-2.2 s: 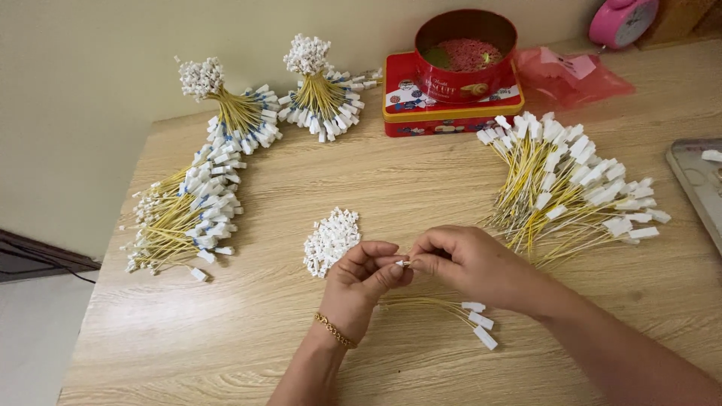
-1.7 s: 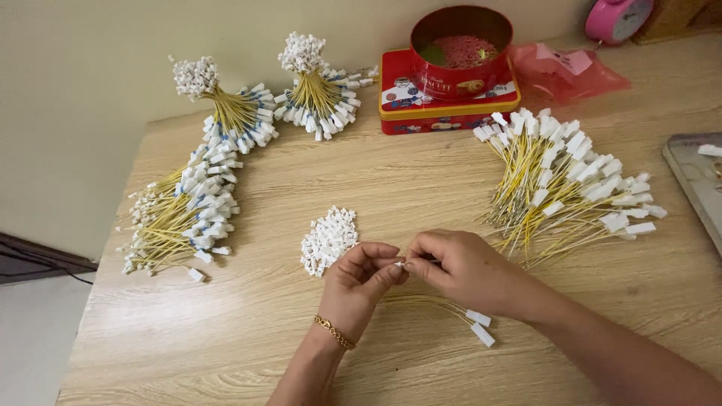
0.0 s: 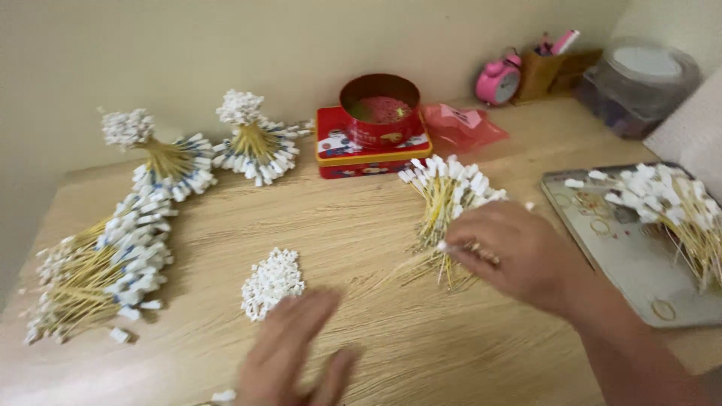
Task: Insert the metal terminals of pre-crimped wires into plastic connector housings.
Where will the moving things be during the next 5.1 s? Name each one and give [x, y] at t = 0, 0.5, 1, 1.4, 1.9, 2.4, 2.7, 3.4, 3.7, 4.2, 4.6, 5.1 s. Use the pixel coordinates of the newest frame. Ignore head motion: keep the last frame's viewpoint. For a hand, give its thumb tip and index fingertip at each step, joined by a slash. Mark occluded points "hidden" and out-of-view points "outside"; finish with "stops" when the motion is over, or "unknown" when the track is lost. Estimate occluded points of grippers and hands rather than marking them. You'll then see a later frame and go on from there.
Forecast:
yellow wire with white connector: [406, 266] [386, 289] [349, 311] [346, 313] [354, 329] [367, 307] [369, 305] [368, 310] [368, 304] [367, 304] [368, 304] [371, 309]
left hand: [359, 402]/[347, 353] [338, 316]/[342, 315] [343, 324]/[348, 315] [339, 322]/[345, 313] [342, 349]/[338, 331] [296, 305]/[301, 301] [300, 306]/[304, 301] [337, 316]/[336, 304] [336, 312]/[333, 309] [327, 307]/[320, 301] [332, 305]/[324, 302] [345, 314]/[350, 316]
right hand: [450, 254]/[455, 242] [445, 279]/[444, 257] [359, 316]/[359, 305] [356, 311]/[357, 313] [359, 336]/[364, 330] [361, 312]/[363, 314] [362, 309]/[364, 311] [361, 311]/[364, 314] [363, 307]/[367, 310] [363, 305]/[365, 309] [364, 306]/[366, 308] [360, 314]/[362, 315]

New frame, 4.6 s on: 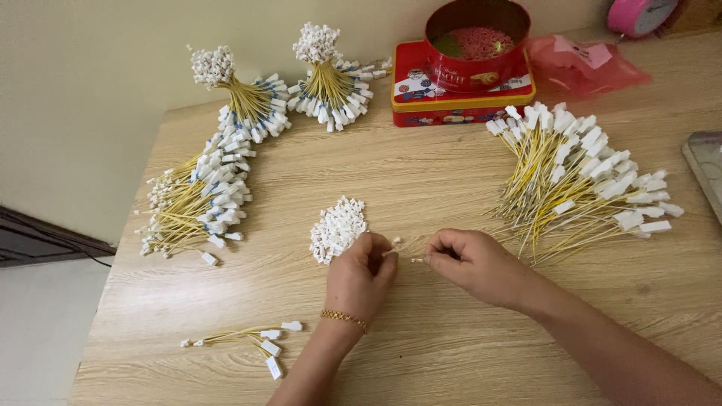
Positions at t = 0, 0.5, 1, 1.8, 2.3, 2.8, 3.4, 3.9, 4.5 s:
yellow wire with white connector: [440, 259] [444, 266] [442, 263] [448, 265] [448, 266] [457, 287] [445, 297] stops
yellow wire with white connector: hidden hidden hidden hidden hidden hidden hidden [461, 254] [447, 246]
tiny white connector housing: [386, 254] [410, 265] [401, 262] [413, 266] [415, 268] hidden hidden hidden hidden
left hand: [396, 255]/[388, 250] [408, 266]/[413, 269] [403, 267]/[408, 248] [404, 272]/[408, 262] [408, 273]/[411, 265] [380, 295]/[386, 285] [411, 290]/[415, 261] [463, 263]/[458, 246] [409, 262]/[408, 258]
right hand: [429, 261]/[430, 264] [425, 269]/[426, 269] [428, 259]/[431, 262] [425, 265]/[430, 269] [422, 268]/[422, 267] [534, 196]/[531, 189] [591, 202]/[573, 182] [490, 268]/[486, 241] [418, 271]/[410, 251]

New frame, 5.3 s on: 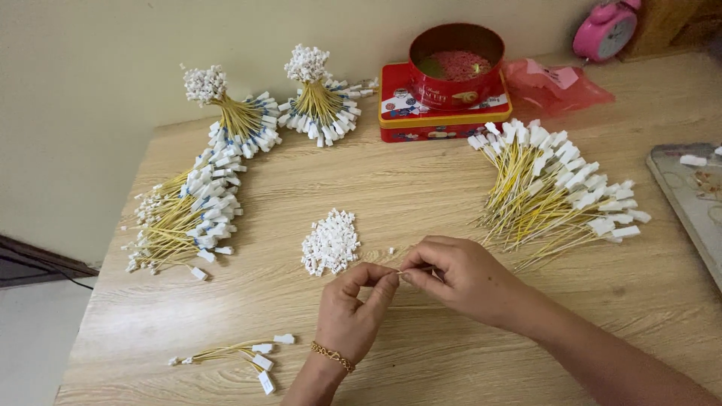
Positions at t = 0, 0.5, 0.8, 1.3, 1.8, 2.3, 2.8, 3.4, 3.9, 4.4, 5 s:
yellow wire with white connector: [429, 271] [441, 256] [441, 258] [440, 269] [440, 270] [439, 274] [438, 272] [437, 276] [433, 275] [437, 294] [437, 294]
tiny white connector housing: [391, 250] [396, 251] [400, 252] [401, 273] [403, 274] [404, 277] [402, 275] [407, 280] hidden hidden hidden
left hand: [393, 279]/[394, 277] [395, 254]/[387, 253] [398, 256]/[395, 252] [396, 280]/[399, 269] [397, 280]/[398, 270] [398, 282]/[401, 272] [394, 281]/[397, 272] [400, 285]/[403, 275] [397, 281]/[400, 275] [388, 303]/[386, 287] [397, 307]/[399, 287]
right hand: [409, 279]/[409, 269] [426, 258]/[431, 256] [430, 261]/[433, 262] [420, 277]/[428, 277] [421, 277]/[426, 272] [422, 282]/[424, 274] [421, 279]/[424, 271] [422, 284]/[427, 276] [413, 276]/[416, 271] [570, 190]/[565, 177] [541, 186]/[533, 182]

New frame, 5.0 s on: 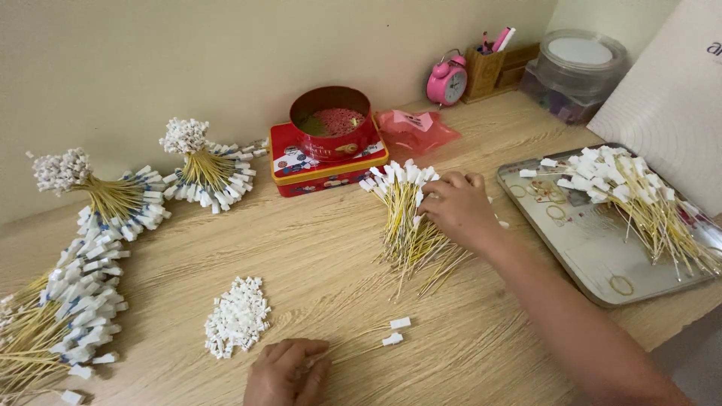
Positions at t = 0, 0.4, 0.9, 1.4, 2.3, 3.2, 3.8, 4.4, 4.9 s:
yellow wire with white connector: hidden [419, 239] [378, 248] [333, 287] [321, 322] [329, 321] [334, 313] [331, 325] [335, 326]
left hand: [323, 365]/[323, 343] [324, 365]/[325, 345] [325, 327]/[311, 300] [326, 313]/[334, 304] [310, 332]/[314, 321] [254, 343]/[250, 335] [274, 321]/[270, 317] [310, 337]/[311, 325] [315, 337]/[315, 327]
right hand: [428, 215]/[421, 213] [415, 228]/[419, 215] [401, 230]/[402, 206] [361, 263]/[365, 245] [324, 321]/[327, 321] [328, 326]/[335, 323] [329, 317]/[335, 322] [329, 329]/[336, 327] [327, 332]/[331, 323]

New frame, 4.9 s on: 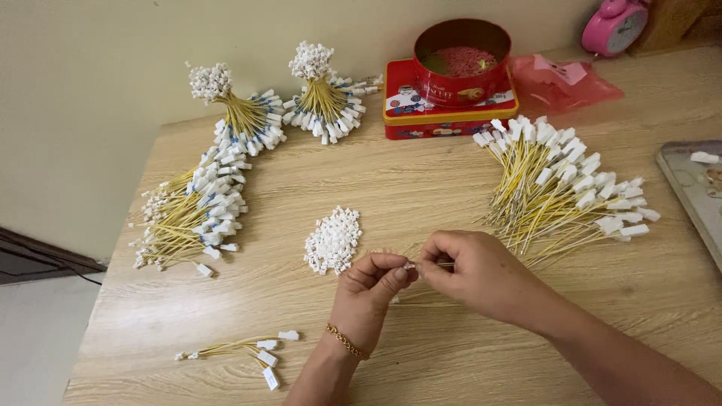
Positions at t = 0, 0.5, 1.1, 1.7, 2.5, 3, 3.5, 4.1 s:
yellow wire with white connector: [443, 264] [443, 265] [445, 268] [443, 281] [455, 288] stops
yellow wire with white connector: hidden hidden hidden hidden [532, 189] [482, 258] [439, 254] [427, 259]
left hand: [403, 272]/[404, 264] [406, 270]/[407, 262] [408, 273]/[408, 263] [394, 277]/[397, 272] [405, 293]/[407, 274] [462, 265]/[453, 229] [396, 277]/[395, 279] [383, 266]/[394, 262]
right hand: [421, 270]/[425, 263] [424, 270]/[427, 268] [427, 265]/[429, 265] [445, 230]/[451, 233] [550, 183]/[546, 172] [497, 259]/[507, 253] [485, 244]/[489, 238] [426, 266]/[430, 259]

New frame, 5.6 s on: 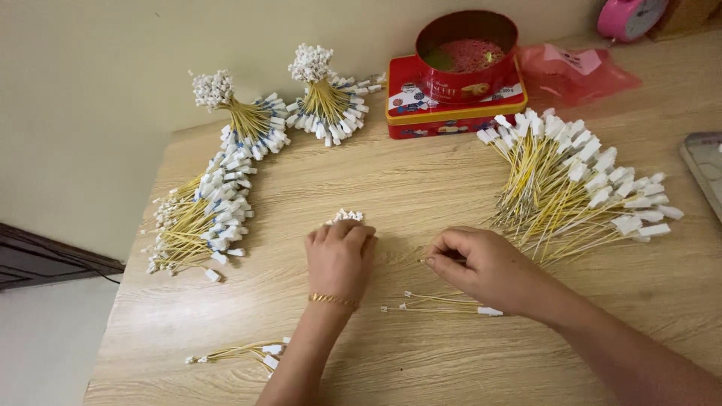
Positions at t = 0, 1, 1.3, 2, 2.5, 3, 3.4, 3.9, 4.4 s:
yellow wire with white connector: [449, 261] [447, 272] [447, 274] [458, 285] stops
yellow wire with white connector: hidden hidden hidden hidden hidden [490, 225] [454, 263] [494, 236] [432, 272]
left hand: [373, 238]/[370, 234] [405, 281]/[407, 271] [409, 283]/[411, 275] [398, 289]/[399, 271] [413, 289]/[414, 274] [445, 269]/[431, 227] [446, 271]/[447, 267] [423, 271]/[401, 227] [418, 280]/[420, 276]
right hand: [433, 266]/[437, 261] [428, 277]/[431, 272] [429, 280]/[431, 269] [525, 178]/[523, 176] [579, 180]/[577, 169] [506, 250]/[494, 223] [473, 271]/[462, 227] [525, 250]/[526, 212] [459, 276]/[443, 230]

